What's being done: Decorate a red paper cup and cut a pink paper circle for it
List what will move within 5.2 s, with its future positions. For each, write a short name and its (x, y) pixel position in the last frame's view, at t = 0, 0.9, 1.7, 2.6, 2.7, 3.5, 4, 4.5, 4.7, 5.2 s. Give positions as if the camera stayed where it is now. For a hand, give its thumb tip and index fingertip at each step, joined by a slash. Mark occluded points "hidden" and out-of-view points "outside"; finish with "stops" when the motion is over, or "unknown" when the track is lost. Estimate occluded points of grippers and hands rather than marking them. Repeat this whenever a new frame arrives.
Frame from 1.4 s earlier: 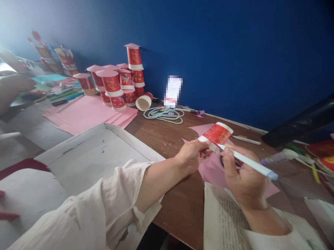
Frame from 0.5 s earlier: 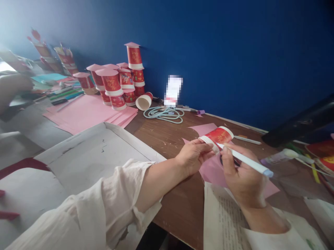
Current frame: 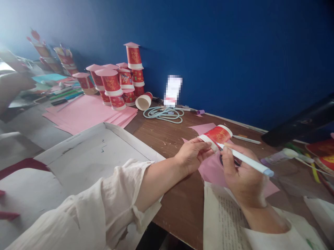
red paper cup with gold print: (216, 138) (215, 134) (215, 132) (213, 131) (213, 132) stops

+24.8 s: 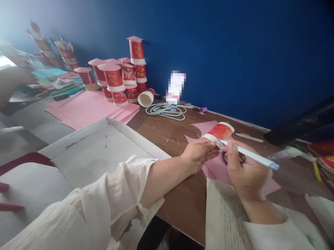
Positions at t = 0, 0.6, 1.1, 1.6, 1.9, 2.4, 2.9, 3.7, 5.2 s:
white marker with light blue end: (249, 153) (247, 154) (248, 155) (246, 155) (252, 151) (254, 150) (245, 155) (244, 156) (242, 160)
left hand: (218, 142)/(220, 143) (217, 142)/(220, 144) (218, 142)/(221, 144) (219, 142)/(221, 144) (219, 143)/(221, 144) (220, 143)/(223, 144) (218, 144)/(222, 144) (219, 144)/(221, 146) (214, 136)/(220, 141)
right hand: (229, 145)/(228, 141) (227, 146)/(225, 141) (226, 148)/(224, 142) (226, 147)/(224, 141) (231, 143)/(227, 144) (234, 142)/(229, 143) (229, 145)/(225, 141) (228, 147)/(223, 143) (224, 149)/(221, 144)

